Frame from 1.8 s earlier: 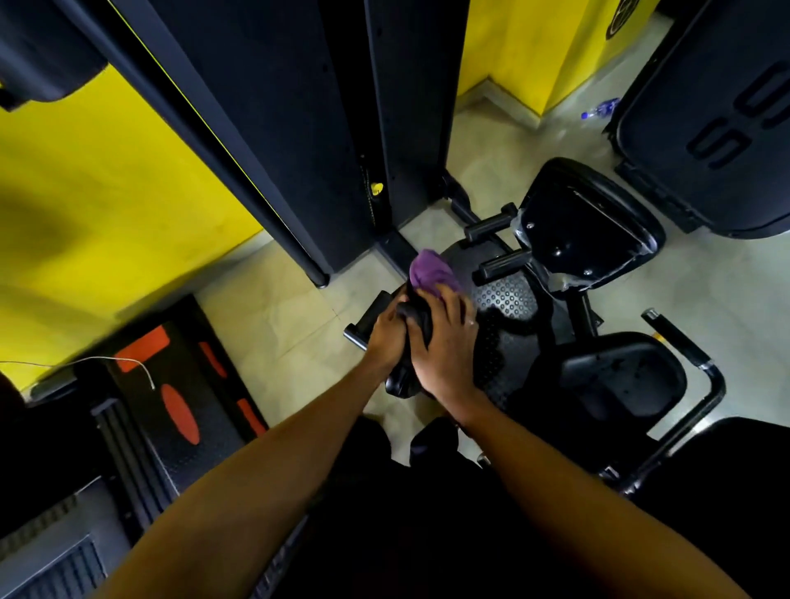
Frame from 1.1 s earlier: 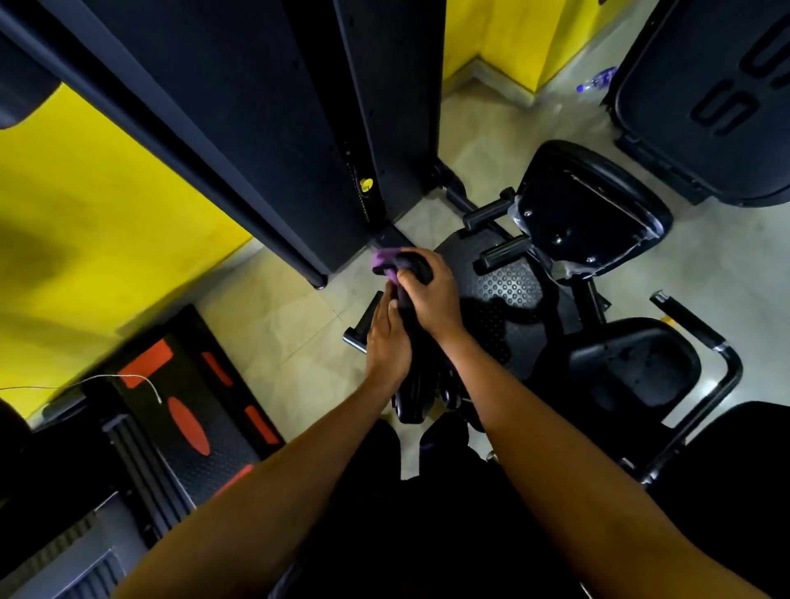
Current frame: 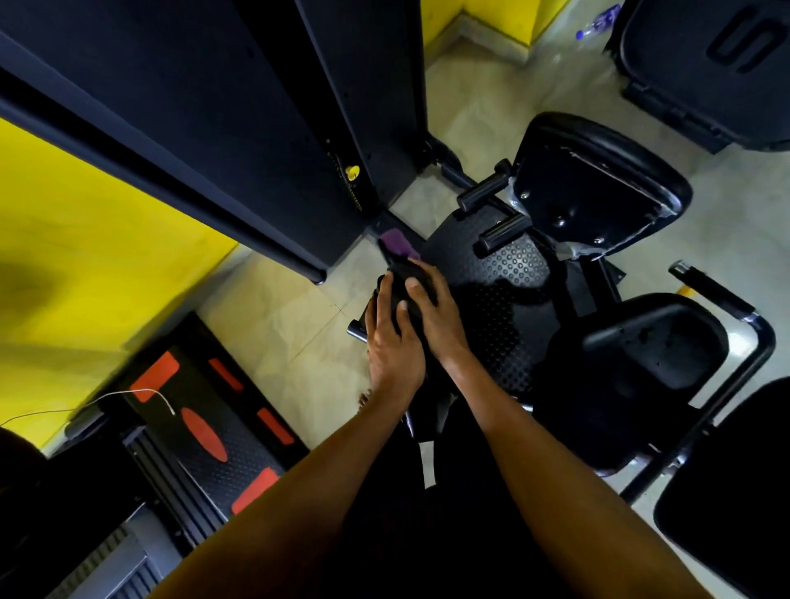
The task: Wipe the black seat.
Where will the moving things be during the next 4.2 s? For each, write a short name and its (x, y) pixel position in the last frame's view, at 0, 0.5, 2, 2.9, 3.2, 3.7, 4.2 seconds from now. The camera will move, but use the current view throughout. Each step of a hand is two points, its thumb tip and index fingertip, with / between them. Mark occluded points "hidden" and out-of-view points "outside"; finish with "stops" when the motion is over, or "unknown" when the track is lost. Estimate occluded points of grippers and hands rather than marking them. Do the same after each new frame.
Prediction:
purple and black cloth: (400, 252) (421, 266) (448, 364) (465, 409) (449, 372) (464, 320) (484, 282)
black swivel thigh pad: (417, 352) (416, 352) (409, 372) (401, 393) (410, 377) (418, 343) (423, 334)
left hand: (400, 301)/(387, 272) (396, 302)/(387, 273) (406, 298)/(409, 269) (398, 307)/(396, 277) (408, 290)/(413, 261) (438, 276)/(452, 253) (442, 277)/(457, 252)
right hand: (411, 281)/(409, 267) (424, 284)/(418, 274) (438, 369)/(442, 360) (435, 402)/(454, 400) (442, 369)/(439, 363) (434, 340)/(445, 329) (460, 295)/(471, 286)

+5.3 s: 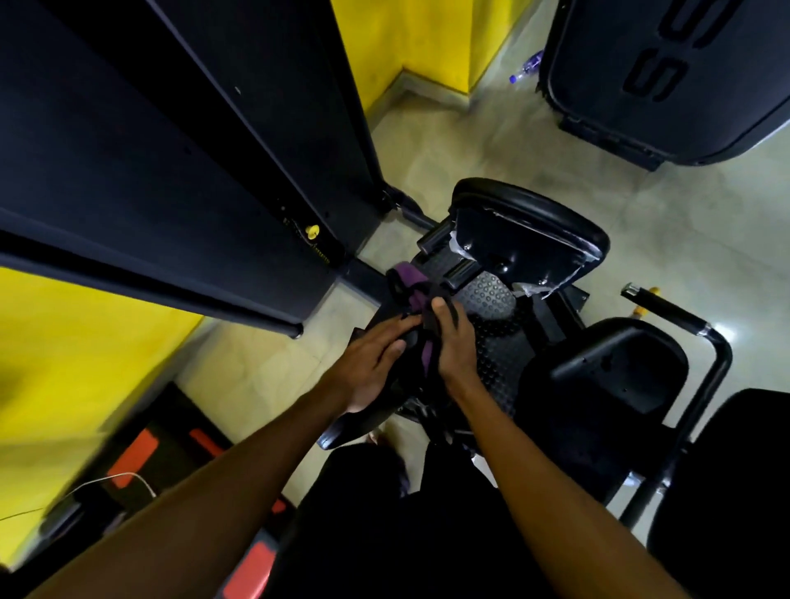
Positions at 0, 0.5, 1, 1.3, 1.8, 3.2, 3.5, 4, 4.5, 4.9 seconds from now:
purple and black cloth: (416, 296) (468, 314) (566, 357) (620, 348) (579, 268) (551, 106) (561, 114) (525, 194) (555, 172) (564, 157)
black swivel thigh pad: (377, 393) (391, 387) (434, 400) (434, 400) (434, 400) hidden hidden hidden hidden hidden
black swivel thigh pad: (527, 235) (527, 235) (527, 235) (520, 236) (507, 212) (509, 185) (512, 190) (512, 188) (522, 181) (519, 175)
left hand: (401, 339)/(417, 316) (420, 346)/(438, 319) (507, 257)/(488, 239) (513, 182)/(471, 193) (498, 162)/(490, 150) (507, 155)/(516, 148) (513, 154)/(517, 139) (518, 135)/(520, 108) (532, 125)/(542, 101) (533, 127)/(541, 110)
right hand: (433, 304)/(426, 308) (460, 321)/(468, 314) (569, 317)/(582, 311) (622, 307)/(639, 301) (576, 243)/(591, 235) (544, 106)/(547, 110) (546, 118)/(538, 129) (541, 152)/(515, 175) (553, 170)/(543, 179) (548, 165)/(554, 163)

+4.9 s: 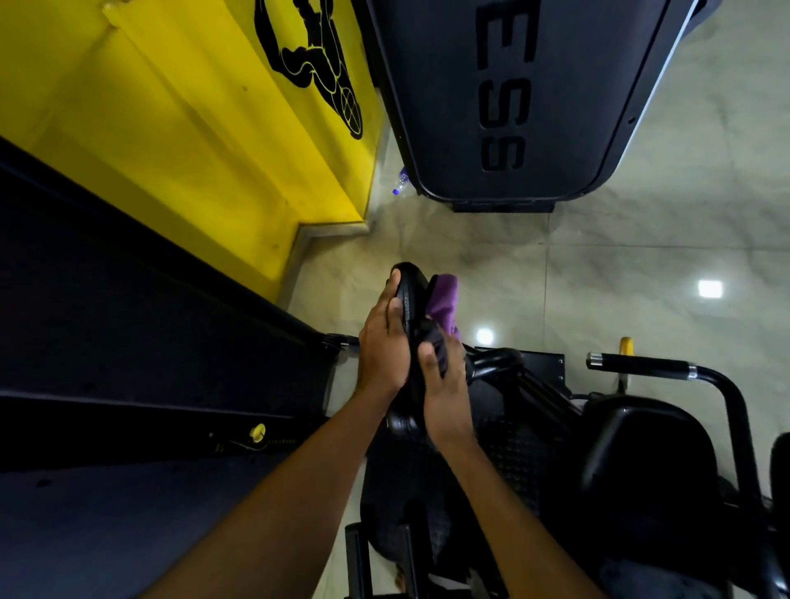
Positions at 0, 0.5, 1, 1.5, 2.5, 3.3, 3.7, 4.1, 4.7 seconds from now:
purple and black cloth: (437, 316) (449, 357) (463, 384) (456, 399) (453, 412) outside hidden hidden outside
black swivel thigh pad: (410, 336) (410, 350) (412, 361) (413, 361) (412, 364) (472, 406) stops
left hand: (393, 300)/(395, 275) (385, 312)/(381, 287) (381, 322)/(375, 297) (382, 317)/(376, 293) (392, 314)/(389, 284) (634, 430)/(652, 338) outside outside outside
right hand: (422, 340)/(434, 317) (433, 380)/(446, 364) (448, 376)/(461, 382) (450, 376)/(456, 381) (437, 378)/(454, 373) outside unknown

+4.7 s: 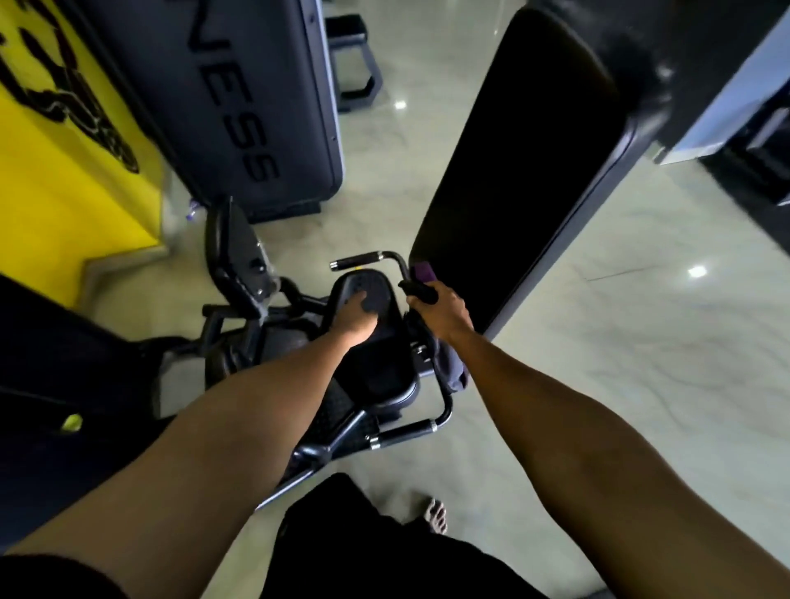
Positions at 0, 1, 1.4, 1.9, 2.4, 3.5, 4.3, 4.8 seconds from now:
purple and black cloth: (423, 287) (359, 304) (362, 288) (343, 295) (345, 296) (363, 284) (376, 269) (395, 290)
left hand: (370, 314)/(362, 296) (322, 325)/(318, 322) (319, 323)/(318, 321) (321, 324)/(321, 327) (320, 320)/(320, 324) (336, 303)/(328, 302) stops
right hand: (407, 298)/(421, 286) (337, 327)/(335, 315) (343, 312)/(346, 295) (315, 313)/(323, 316) (325, 318)/(327, 312) (347, 300)/(347, 288) (361, 279)/(379, 269) (366, 299)/(391, 292)

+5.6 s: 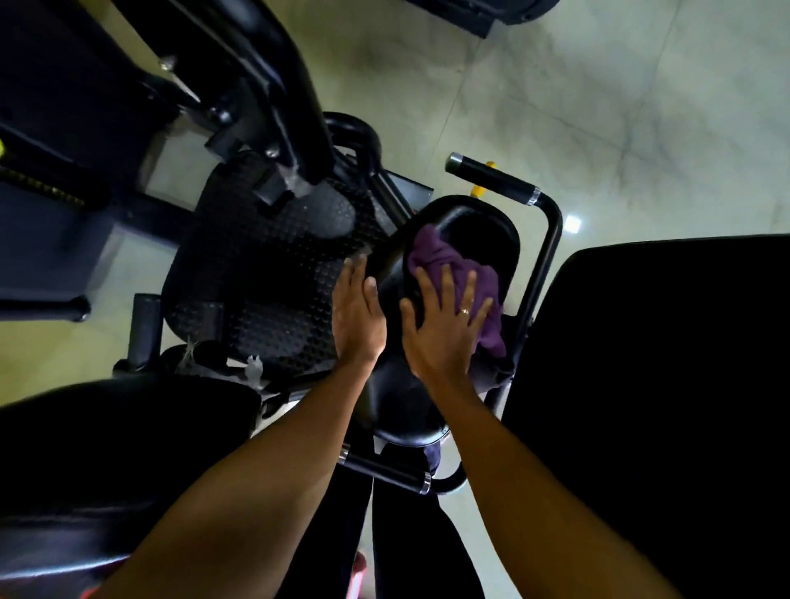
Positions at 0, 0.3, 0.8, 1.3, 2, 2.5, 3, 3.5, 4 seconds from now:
purple and black cloth: (457, 287) (467, 306) (427, 325) (413, 355) (396, 342) (405, 354) (452, 359) (482, 354) (460, 409)
left hand: (367, 281)/(359, 262) (353, 327)/(339, 304) (350, 369)/(341, 347) (350, 387)/(337, 364) (354, 387)/(340, 364) stops
right hand: (409, 311)/(425, 281) (421, 324)/(440, 294) (386, 357)/(397, 317) (382, 395)/(385, 357) (372, 389)/(372, 354) (372, 396)/(370, 363) (407, 404)/(415, 370) (429, 374)/(462, 347) (408, 438)/(438, 407)

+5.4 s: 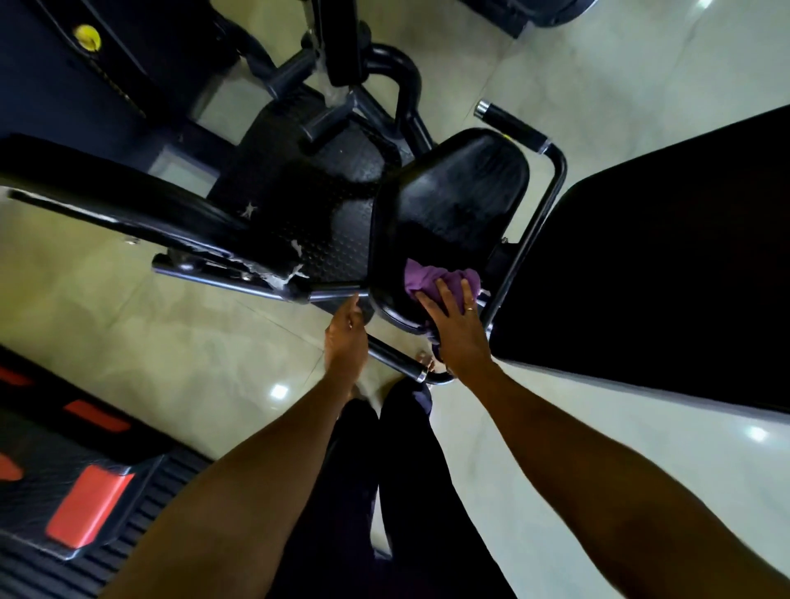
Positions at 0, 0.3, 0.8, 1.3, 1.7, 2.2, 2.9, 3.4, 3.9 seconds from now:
purple and black cloth: (441, 287) (433, 311) (478, 359) (559, 460) (730, 492) outside outside outside outside
left hand: (354, 311)/(356, 295) (351, 340)/(350, 331) (389, 398)/(380, 389) (498, 503)/(486, 480) (658, 514)/(629, 489) outside outside outside outside
right hand: (438, 351)/(424, 294) (451, 359)/(431, 308) (497, 397)/(471, 345) (572, 477)/(542, 438) (728, 506)/(715, 451) outside outside outside outside

